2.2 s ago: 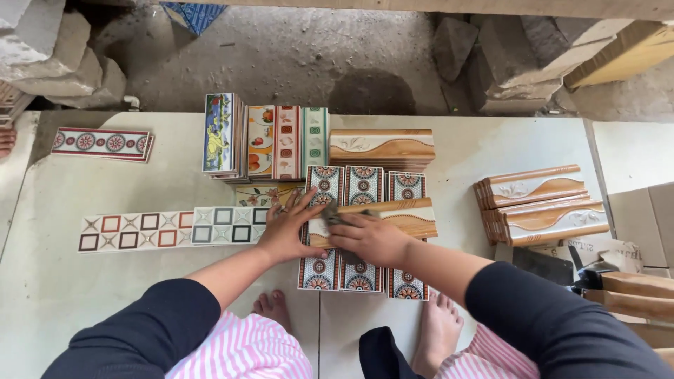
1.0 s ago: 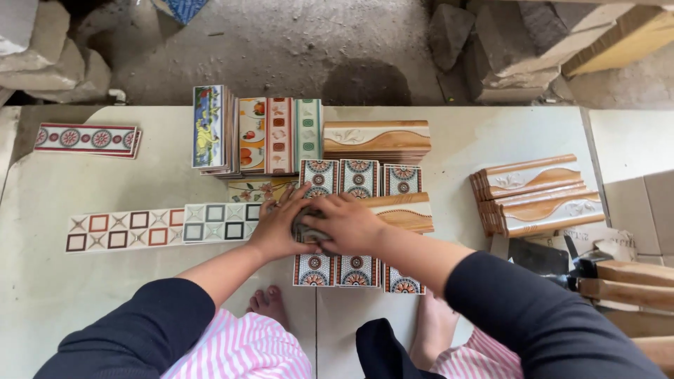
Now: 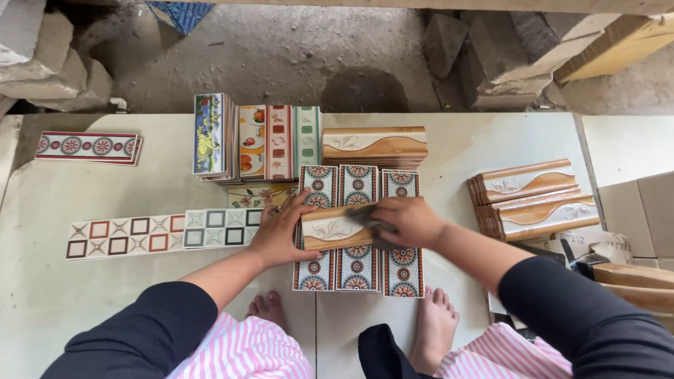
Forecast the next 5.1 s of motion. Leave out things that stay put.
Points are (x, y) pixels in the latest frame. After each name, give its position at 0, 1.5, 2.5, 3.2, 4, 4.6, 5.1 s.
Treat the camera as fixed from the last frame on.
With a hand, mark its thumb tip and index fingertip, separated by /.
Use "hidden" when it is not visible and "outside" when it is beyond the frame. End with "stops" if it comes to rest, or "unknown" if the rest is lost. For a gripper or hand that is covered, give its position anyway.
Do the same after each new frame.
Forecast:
grey cleaning rag: (371, 221) (340, 219) (376, 212) (287, 227) (348, 218) (335, 220) (388, 198)
left hand: (319, 259)/(316, 211) (319, 253)/(310, 210) (317, 257)/(304, 212) (294, 257)/(295, 195) (308, 282)/(325, 245) (310, 271)/(324, 247) (307, 267)/(326, 249)
right hand: (379, 232)/(375, 220) (336, 228)/(329, 212) (377, 217)/(369, 199) (288, 256)/(279, 238) (362, 234)/(338, 217) (326, 246)/(318, 212) (381, 195)/(380, 163)

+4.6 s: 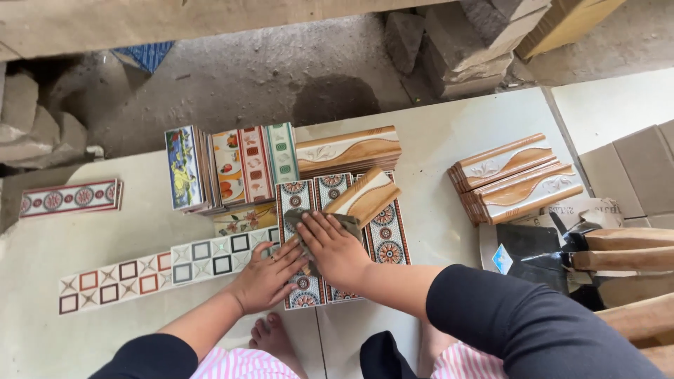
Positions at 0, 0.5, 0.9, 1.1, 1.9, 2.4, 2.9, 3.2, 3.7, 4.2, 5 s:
grey cleaning rag: (316, 230) (365, 199) (323, 226) (331, 227) (353, 200) (362, 180) (316, 218) (350, 181) (453, 200) (422, 192) (399, 160)
wood-pattern border tile with white wave: (345, 216) (333, 225) (339, 215) (340, 220) (335, 222) (332, 224) (335, 218) (330, 225) (339, 214) (367, 178) (354, 136)
left hand: (299, 284)/(310, 258) (297, 280)/(312, 259) (293, 278)/(308, 262) (292, 278)/(310, 262) (293, 276)/(311, 259) (292, 276)/(309, 260) (291, 278)/(309, 262) (297, 275)/(308, 262) (313, 266)/(318, 223) (329, 233)/(329, 176) (308, 162)/(335, 124)
right hand: (311, 256)/(298, 225) (358, 197)/(352, 166) (316, 250)/(304, 220) (332, 254)/(308, 231) (324, 234)/(335, 194) (362, 195)/(360, 185) (310, 253)/(309, 240) (349, 200)/(351, 191) (442, 199)/(438, 187) (418, 150)/(417, 161) (393, 131)/(397, 135)

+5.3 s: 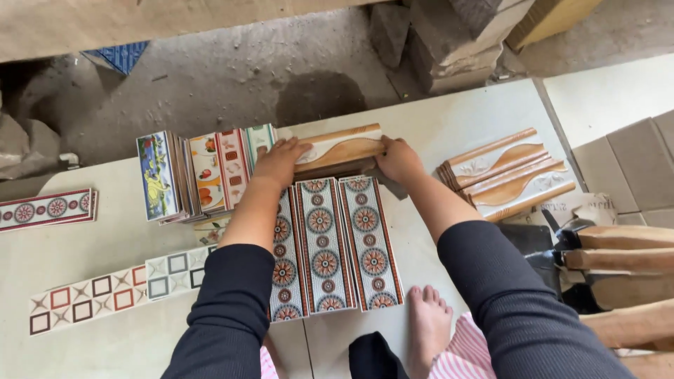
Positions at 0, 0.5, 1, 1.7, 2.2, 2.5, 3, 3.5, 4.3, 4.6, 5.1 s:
grey cleaning rag: (388, 177) (409, 188) (508, 201) (480, 214) (502, 190) (441, 217) (348, 286) (284, 314) (320, 244) (336, 199) (314, 295)
wood-pattern border tile with white wave: (522, 191) (522, 191) (522, 191) (522, 191) (522, 191) (509, 197) (349, 243) (332, 243) stops
left hand: (285, 171)/(309, 145) (288, 175)/(305, 149) (408, 204)/(408, 193) (433, 239)/(427, 229) (432, 220)/(439, 204) (364, 155)/(378, 162) (338, 259)/(338, 243) (302, 260)/(312, 234) (297, 273)/(301, 226) (294, 277)/(303, 227) (304, 271)/(305, 228)
right hand: (379, 154)/(384, 138) (410, 179)/(390, 152) (486, 189)/(491, 180) (484, 219)/(472, 193) (490, 208)/(504, 157) (426, 229)/(433, 172) (324, 330)/(288, 317) (295, 339)/(282, 347) (328, 262)/(316, 247) (338, 216)/(337, 200) (324, 306)/(312, 294)

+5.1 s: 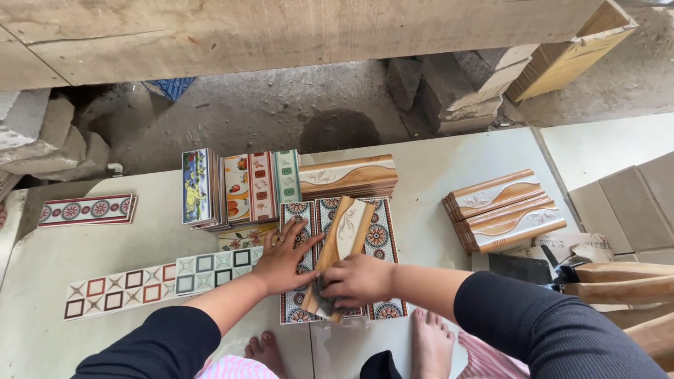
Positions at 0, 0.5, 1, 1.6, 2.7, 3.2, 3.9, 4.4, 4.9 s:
grey cleaning rag: (327, 295) (349, 221) (336, 243) (343, 207) (311, 275) (315, 316) (330, 303) (331, 282) (334, 246)
left hand: (319, 273)/(322, 235) (321, 274)/(324, 239) (317, 274)/(321, 242) (313, 274)/(319, 242) (307, 249)/(312, 234) (310, 253)/(311, 234) (328, 266)/(320, 235) (324, 262)/(319, 232) (323, 253)/(319, 233)
right hand: (335, 305)/(326, 294) (352, 232)/(354, 229) (343, 251)/(346, 248) (351, 220)/(345, 215) (326, 291)/(310, 282) (320, 344)/(312, 343) (345, 318)/(325, 314) (351, 286)/(329, 278) (348, 258)/(333, 244)

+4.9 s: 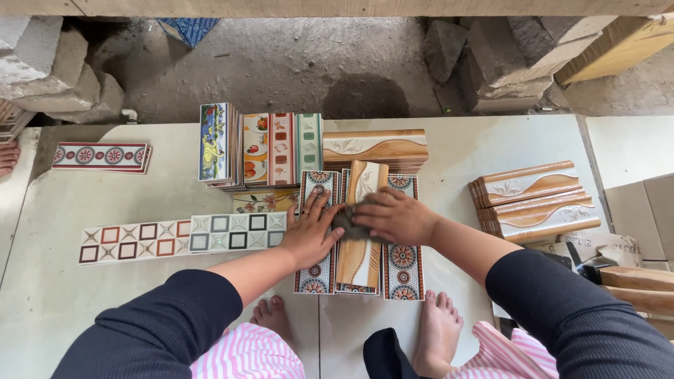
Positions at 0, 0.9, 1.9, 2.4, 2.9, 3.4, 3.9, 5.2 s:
grey cleaning rag: (356, 221) (367, 169) (516, 182) (474, 248) (472, 268) (471, 265) (464, 260) (457, 258)
wood-pattern border tile with white wave: (362, 225) (362, 224) (434, 206) (447, 205) (446, 219) (453, 236) (446, 239) (449, 243)
left hand: (344, 227)/(341, 206) (349, 239)/(341, 208) (407, 204)/(406, 209) (436, 215)/(431, 210) (436, 242)/(427, 222) (437, 239)/(437, 240) (433, 237)/(432, 238) (428, 240)/(429, 243)
right hand: (369, 235)/(354, 219) (371, 172)/(375, 156) (539, 162)/(515, 169) (465, 236)/(468, 222) (458, 258)/(459, 246) (460, 265)/(467, 258) (458, 274)/(471, 258) (460, 268)/(458, 238)

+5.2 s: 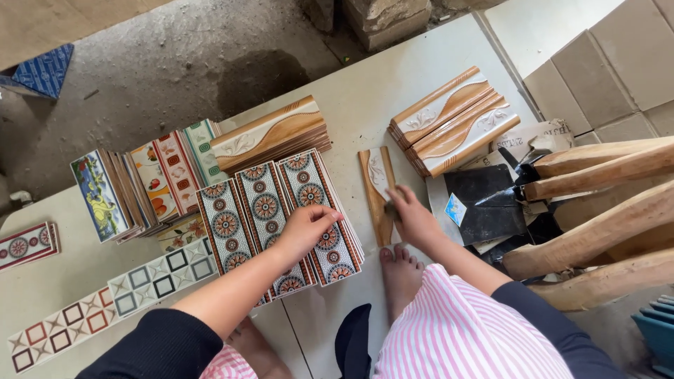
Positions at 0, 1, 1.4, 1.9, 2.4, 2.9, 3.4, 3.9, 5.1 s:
grey cleaning rag: (393, 211) (393, 243) (427, 186) (442, 195) (430, 208) (356, 286) (376, 216) (364, 189) (278, 229)
wood-pattern border tile with white wave: (469, 135) (469, 135) (469, 135) (469, 135) (451, 142) (291, 228) (283, 228) (280, 223) (255, 216)
left hand: (338, 214)/(343, 215) (338, 216)/(342, 218) (346, 226)/(348, 228) (344, 226)/(347, 230) (328, 215)/(336, 216) (257, 190)/(249, 195) (242, 237)/(253, 248) (278, 224)/(274, 173) (279, 263)/(252, 213)
right hand: (398, 219)/(387, 191) (392, 237)/(380, 231) (443, 163)/(432, 175) (451, 171)/(449, 178) (443, 190)/(441, 197) (345, 276)/(359, 273) (346, 207)/(355, 204) (327, 187)/(342, 170) (309, 226)/(289, 226)

